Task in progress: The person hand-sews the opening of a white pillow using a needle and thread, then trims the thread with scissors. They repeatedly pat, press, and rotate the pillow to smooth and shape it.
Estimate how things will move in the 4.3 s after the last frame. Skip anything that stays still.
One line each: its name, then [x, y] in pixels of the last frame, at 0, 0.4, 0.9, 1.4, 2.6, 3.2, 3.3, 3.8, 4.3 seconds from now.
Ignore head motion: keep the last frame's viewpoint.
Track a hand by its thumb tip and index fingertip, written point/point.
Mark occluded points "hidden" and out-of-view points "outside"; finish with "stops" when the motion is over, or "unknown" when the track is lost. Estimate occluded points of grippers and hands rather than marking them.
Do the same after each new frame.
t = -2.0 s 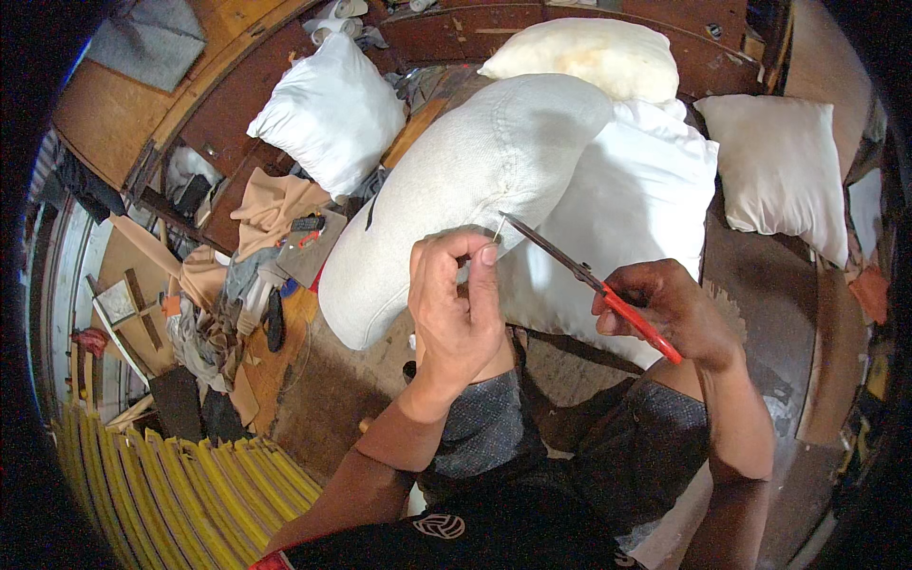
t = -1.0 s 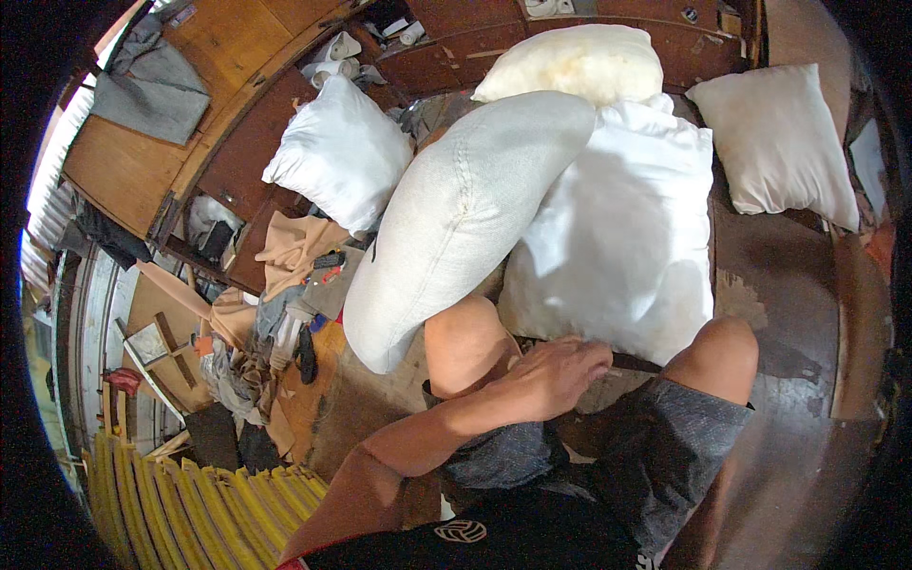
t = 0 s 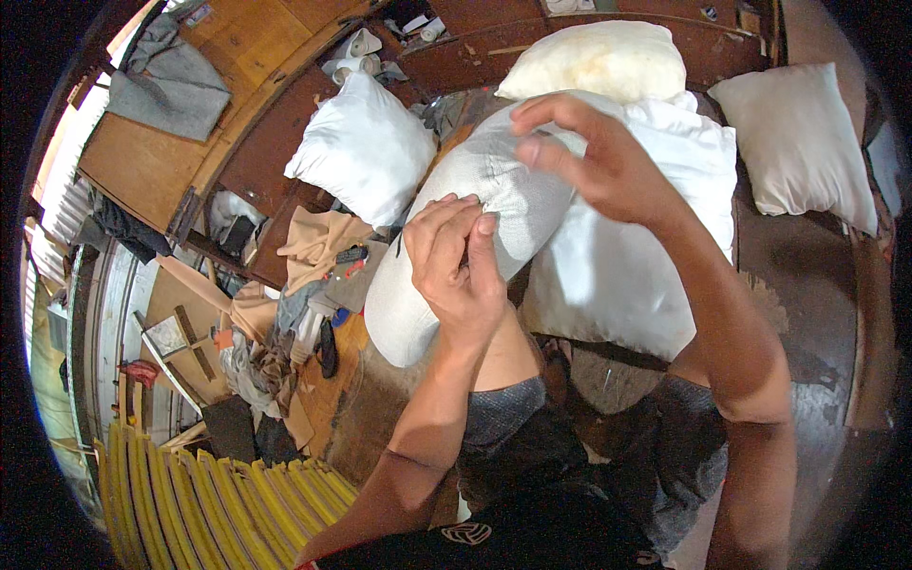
white cushion with black strips: [470, 199] [483, 203] [523, 210] [676, 176] [591, 146] [606, 161] [615, 169] [656, 169] [683, 117]
left hand: [487, 218]/[484, 208] [490, 245]/[443, 197] [543, 321]/[532, 271] [623, 263]/[632, 206] [518, 194]/[532, 199] [525, 193]/[537, 196] [521, 197]/[529, 202] [537, 211]/[568, 235] [603, 124]/[629, 132]
right hand: [520, 157]/[523, 145] [544, 139]/[549, 130] [606, 152]/[620, 142] [755, 223]/[739, 233] [678, 228]/[687, 211] [717, 201]/[717, 209] [739, 209]/[733, 217] [767, 208]/[754, 218] [772, 227]/[772, 230]

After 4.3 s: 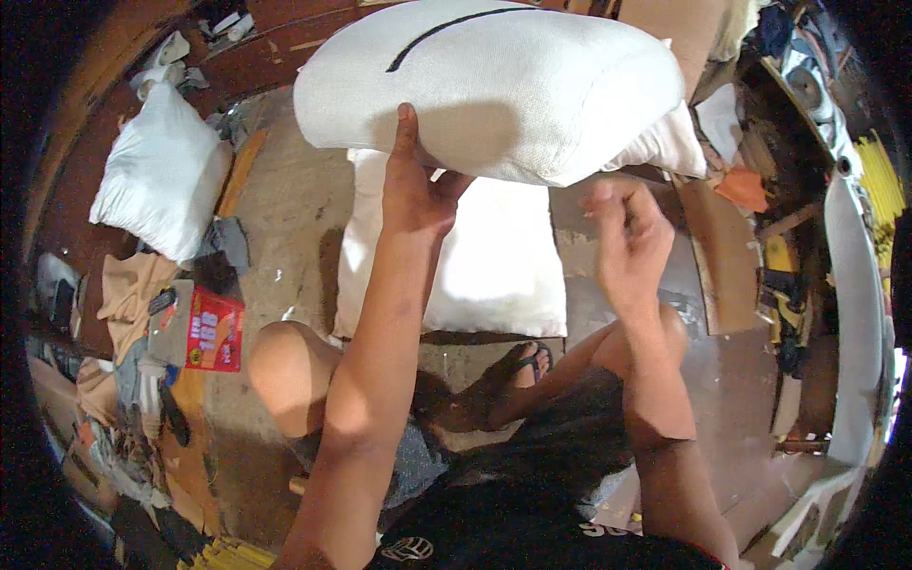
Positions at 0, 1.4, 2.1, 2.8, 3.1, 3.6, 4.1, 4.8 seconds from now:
white cushion with black strips: [492, 93] [447, 170] [459, 188] [451, 185] [454, 171] [477, 158] [515, 149] [518, 135]
left hand: [401, 107]/[430, 113] [354, 203]/[339, 207] [475, 238]/[468, 199] [371, 218]/[368, 234] [377, 215]/[375, 231] [396, 185]/[426, 204] [428, 164]/[461, 166] [241, 151]/[262, 140]
right hand: [599, 190]/[598, 193] [575, 194]/[581, 178] [479, 189]/[507, 136] [540, 203]/[566, 187] [471, 249]/[490, 210] [587, 196]/[606, 193] [464, 270]/[483, 209] [723, 203]/[698, 205]

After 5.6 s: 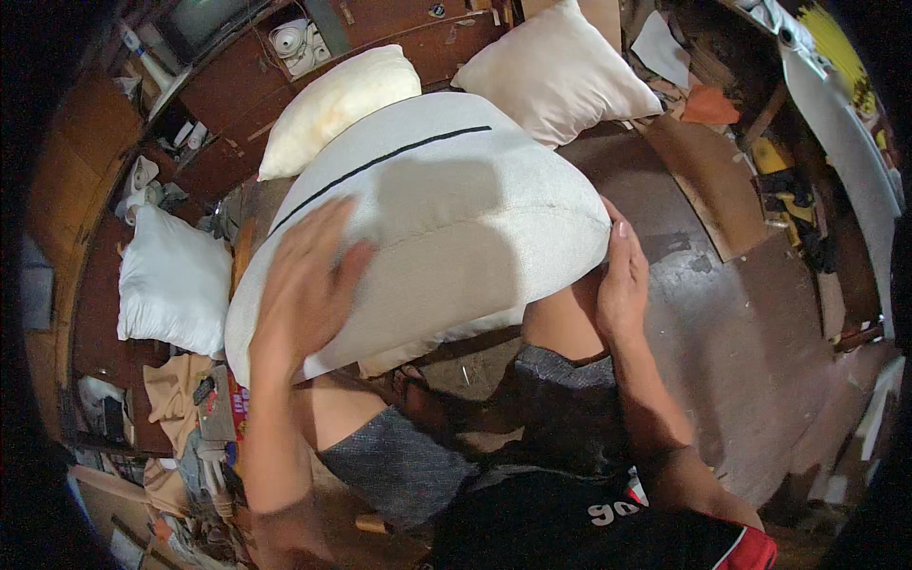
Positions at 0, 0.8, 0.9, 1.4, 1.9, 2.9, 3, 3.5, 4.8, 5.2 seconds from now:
white cushion with black strips: [420, 228] [418, 233] [417, 234] [423, 232] [417, 232] [416, 235] [415, 236] [402, 228] [350, 256] [370, 243]
left hand: [357, 249]/[340, 207] [539, 270]/[554, 188] [537, 263]/[551, 190] [535, 228]/[542, 189] [522, 224]/[525, 201] [516, 213]/[520, 192] [517, 213]/[521, 192] [366, 246]/[364, 199] [232, 311]/[250, 292] [317, 259]/[302, 231]
right hand: [616, 220]/[592, 201] [561, 256]/[572, 199] [565, 247]/[570, 203] [565, 236]/[566, 205] [565, 235]/[558, 219] [582, 228]/[570, 203] [586, 226]/[573, 197] [576, 245]/[565, 207] [586, 174]/[579, 143] [595, 198]/[592, 168]

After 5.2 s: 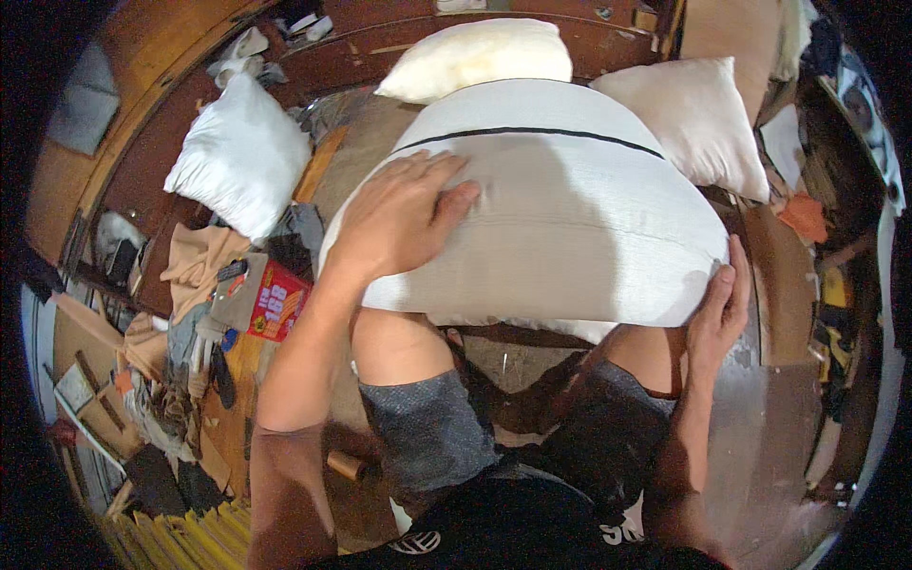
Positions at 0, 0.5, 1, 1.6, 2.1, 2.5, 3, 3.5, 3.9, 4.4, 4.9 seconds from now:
white cushion with black strips: [527, 207] [537, 208] [588, 228] [569, 220] [619, 177] [459, 151] [368, 205] [380, 223] [381, 234] [404, 241] [392, 236]
left hand: [472, 196]/[458, 160] [687, 252]/[668, 210] [683, 265]/[688, 206] [359, 207]/[348, 182] [324, 236]/[353, 242] [398, 206]/[429, 200] [319, 215]/[356, 201] [315, 229]/[308, 221] [391, 281]/[340, 171] [373, 291]/[351, 192] [372, 284]/[330, 193]
right hand: [728, 269]/[732, 241] [752, 289]/[729, 250] [738, 215]/[716, 195] [724, 274]/[703, 251] [784, 135]/[752, 113] [585, 185]/[563, 145] [443, 208]/[445, 154] [465, 260]/[455, 196] [428, 230]/[418, 192] [402, 250]/[394, 201] [433, 236]/[429, 206]

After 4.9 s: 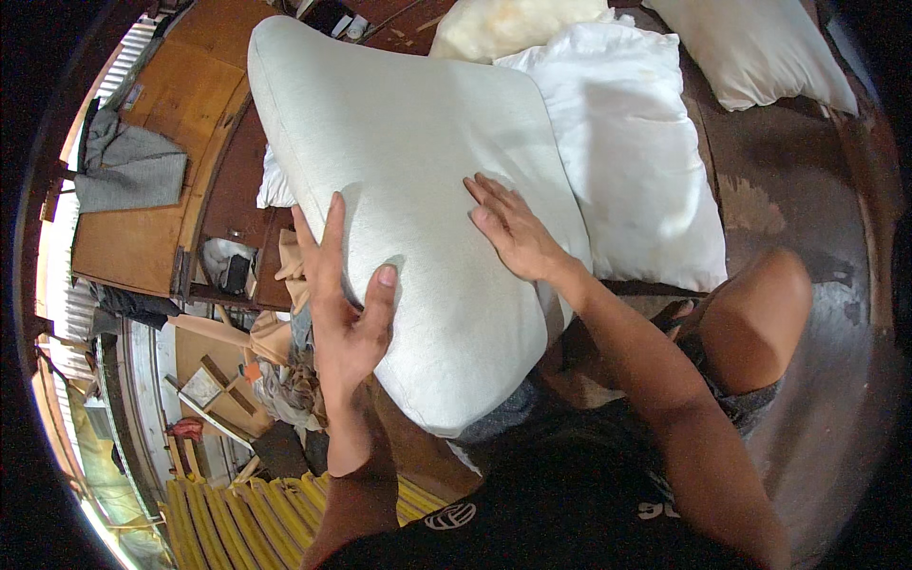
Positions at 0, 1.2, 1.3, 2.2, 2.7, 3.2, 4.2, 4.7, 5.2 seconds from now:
white cushion with black strips: [428, 214] [608, 153] [607, 153] [592, 154] [606, 167] [594, 162] [600, 163] [613, 154] [617, 157]
left hand: [393, 267]/[342, 200] [641, 267]/[647, 196] [644, 315]/[671, 243] [622, 226]/[622, 197] [500, 212]/[523, 214] [495, 200]/[519, 208] [558, 171]/[525, 148] [606, 178]/[595, 143] [581, 165]/[564, 135]
right hand: [479, 202]/[481, 171] [619, 199]/[621, 192] [624, 198]/[626, 193] [657, 185]/[667, 162] [700, 184]/[704, 164] [636, 204]/[643, 155] [628, 209]/[642, 162] [585, 176]/[584, 134] [730, 149]/[747, 147]

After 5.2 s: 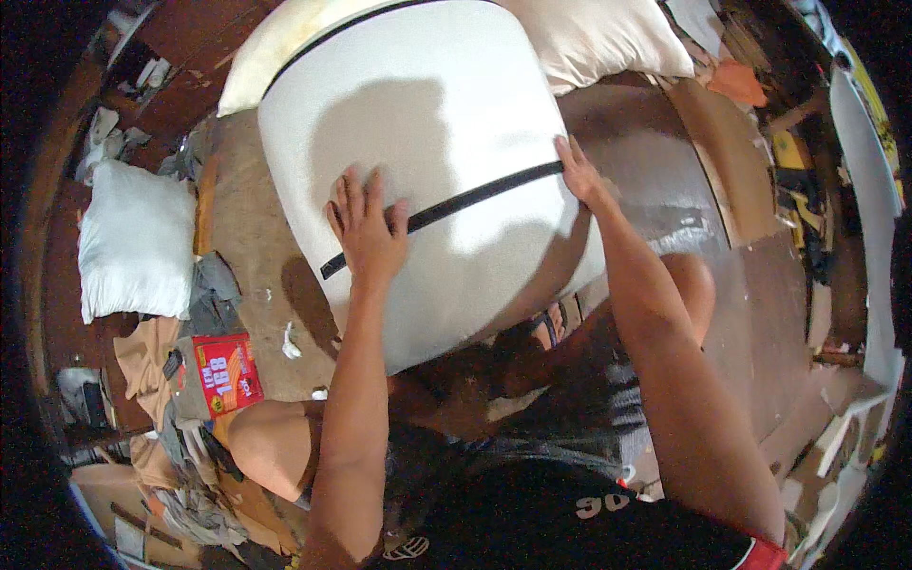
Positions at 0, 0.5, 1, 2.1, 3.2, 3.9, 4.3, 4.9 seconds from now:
white cushion with black strips: [428, 178] [417, 177] [408, 181] [429, 182] [443, 177] [422, 155] [506, 65] [664, 165]
left hand: [389, 199]/[366, 170] [282, 195]/[282, 197] [474, 155]/[451, 115] [305, 124]/[289, 115] [410, 152]/[399, 131] [252, 179]/[290, 174] [124, 230]/[198, 57] [645, 218]/[612, 89]
right hand: [552, 140]/[567, 132] [534, 145]/[559, 121] [521, 157]/[555, 129] [541, 116]/[569, 99] [556, 106]/[574, 95] [616, 100]/[589, 105] [739, 92]/[660, 40] [733, 157]/[694, 113]

